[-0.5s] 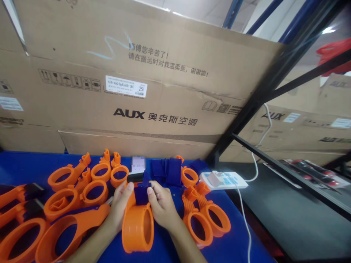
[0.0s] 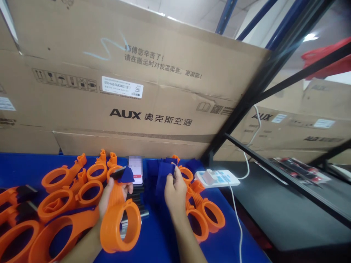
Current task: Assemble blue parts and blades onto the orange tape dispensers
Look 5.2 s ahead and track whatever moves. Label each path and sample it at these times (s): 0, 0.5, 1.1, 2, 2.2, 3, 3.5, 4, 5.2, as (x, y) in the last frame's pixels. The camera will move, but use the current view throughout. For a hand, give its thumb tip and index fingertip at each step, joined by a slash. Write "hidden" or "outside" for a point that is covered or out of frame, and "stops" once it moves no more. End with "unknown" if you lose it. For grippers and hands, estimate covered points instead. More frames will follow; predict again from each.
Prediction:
orange tape dispenser: (120, 216) (128, 224) (129, 224) (131, 225) (132, 226) (138, 218) (137, 221) (136, 218) (136, 223)
blue plastic plate: (165, 179) (166, 171) (165, 170) (169, 166) (169, 166) (171, 169) stops
small blue side cap: (127, 175) (140, 183) (142, 184) hidden hidden hidden hidden (138, 179) (140, 182)
black blade holder: (117, 174) (131, 180) (132, 181) (134, 182) (135, 182) (135, 179) (134, 182) (129, 180) (130, 184)
left hand: (112, 176)/(122, 176) (128, 181)/(132, 192) (131, 182)/(134, 191) (132, 183)/(134, 192) (133, 183)/(135, 192) (135, 181)/(136, 187) (138, 181)/(137, 182) (137, 179)/(136, 174) (140, 181)/(141, 183)
right hand: (170, 172)/(171, 162) (174, 175)/(169, 171) (161, 175)/(163, 168) (160, 177)/(155, 170) (157, 177)/(153, 169) (142, 187)/(142, 174) (144, 190)/(141, 175) (144, 191)/(138, 175) (142, 196)/(139, 178)

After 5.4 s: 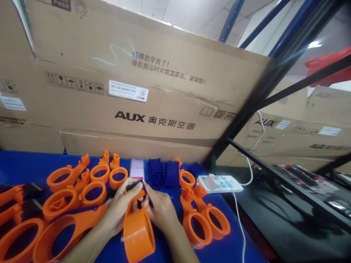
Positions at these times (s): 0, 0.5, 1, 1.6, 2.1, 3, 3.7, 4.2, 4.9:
orange tape dispenser: (138, 226) (140, 229) (141, 228) (141, 228) (139, 223) (138, 228) (137, 225) (116, 222) (136, 208)
small blue side cap: (144, 185) (145, 189) (169, 177) hidden hidden hidden hidden hidden hidden
black blade holder: (133, 186) (136, 187) (135, 187) (136, 187) (146, 182) (154, 186) hidden hidden hidden
silver metal blade: hidden hidden (136, 182) (137, 182) (136, 179) (139, 183) (147, 183) hidden hidden
left hand: (143, 183)/(144, 184) (143, 184)/(144, 183) (141, 184)/(142, 182) (142, 186)/(141, 184) (139, 182)/(140, 178) (141, 185)/(143, 184) (137, 186)/(139, 183) (104, 174)/(116, 175) (121, 175)/(129, 174)
right hand: (147, 196)/(143, 180) (147, 196)/(145, 178) (168, 178)/(163, 180) (160, 187)/(157, 178) (151, 187)/(148, 181) (153, 184)/(148, 183) (156, 183)/(155, 184) (150, 201)/(149, 205) (144, 219)/(139, 190)

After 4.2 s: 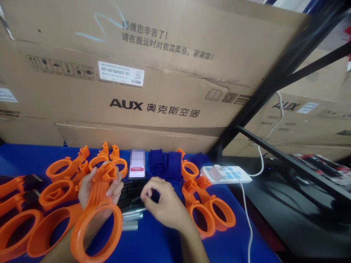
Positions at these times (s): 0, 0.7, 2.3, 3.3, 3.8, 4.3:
orange tape dispenser: (98, 221) (128, 203) (11, 166) (9, 163) stops
orange tape dispenser: (11, 187) (11, 187) (11, 187) hidden hidden outside
orange tape dispenser: (12, 205) (12, 205) (12, 205) hidden hidden outside
left hand: (97, 166)/(109, 167) (115, 167)/(125, 166) (31, 146)/(28, 152) unknown
right hand: (147, 193)/(146, 197) (138, 213)/(135, 182) (158, 175)/(150, 180) (153, 178)/(146, 187) (151, 179)/(145, 188) (143, 186)/(138, 192)

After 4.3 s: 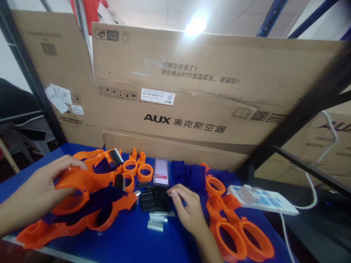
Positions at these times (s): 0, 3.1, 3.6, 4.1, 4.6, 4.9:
orange tape dispenser: (90, 167) (180, 194) (175, 210) (160, 213) stops
orange tape dispenser: (77, 190) (95, 209) stops
orange dispenser frame: (58, 228) hidden (88, 176) stops
blue plastic plate: hidden (197, 184) (180, 185) (169, 186) (168, 188) (168, 189)
small blue side cap: hidden (207, 176) (188, 171) hidden hidden hidden
black blade holder: hidden (199, 167) (176, 168) (167, 172) stops
silver metal blade: hidden (202, 163) (176, 164) (167, 168) stops
right hand: (173, 190)/(167, 194) (186, 191)/(185, 178) (174, 194)/(170, 191) (176, 186)/(175, 199) (171, 185)/(173, 195) (173, 185)/(174, 198)

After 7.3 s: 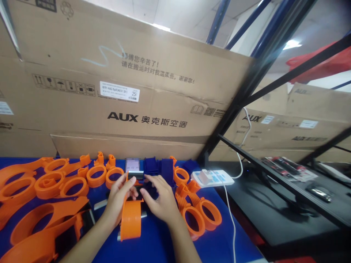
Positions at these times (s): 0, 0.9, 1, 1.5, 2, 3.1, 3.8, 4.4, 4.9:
orange tape dispenser: (131, 213) (134, 217) (134, 217) (135, 218) (138, 220) (130, 226) (133, 221) (121, 214) (112, 210)
small blue side cap: hidden hidden hidden (141, 181) (144, 189) (158, 182) hidden hidden hidden
black blade holder: (135, 176) (135, 183) (135, 183) (132, 180) (134, 182) (135, 184) (134, 181) (158, 174) (138, 203)
silver metal blade: (136, 172) (136, 178) (136, 178) hidden hidden (136, 180) (134, 178) (137, 180) (140, 182)
left hand: (137, 178)/(134, 180) (140, 180)/(138, 182) (140, 180)/(138, 182) (139, 178)/(137, 181) (142, 180)/(139, 184) (142, 182)/(140, 184) (141, 180)/(138, 181) unknown
right hand: (144, 189)/(144, 176) (144, 189)/(141, 174) (144, 189)/(141, 174) (143, 189)/(141, 174) (146, 191)/(141, 179) (158, 181)/(152, 180) (151, 187)/(146, 178) (158, 177)/(157, 172) (139, 206)/(135, 200)

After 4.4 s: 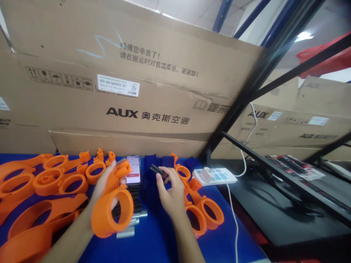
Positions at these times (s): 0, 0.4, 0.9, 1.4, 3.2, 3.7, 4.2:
orange tape dispenser: (119, 213) (110, 208) (131, 227) (111, 205) (210, 216) (206, 212) (205, 209)
orange tape dispenser: (34, 243) (34, 243) (34, 243) (34, 243) hidden hidden (80, 232)
black blade holder: (159, 172) (138, 201) hidden hidden hidden hidden hidden
silver metal blade: (137, 178) (140, 180) (143, 182) (156, 176) (148, 212) stops
right hand: (158, 175)/(157, 170) (138, 204)/(135, 198) (144, 183)/(144, 182) (160, 177)/(160, 180) (207, 232)/(219, 204) (199, 222)/(215, 203) outside/(149, 223)

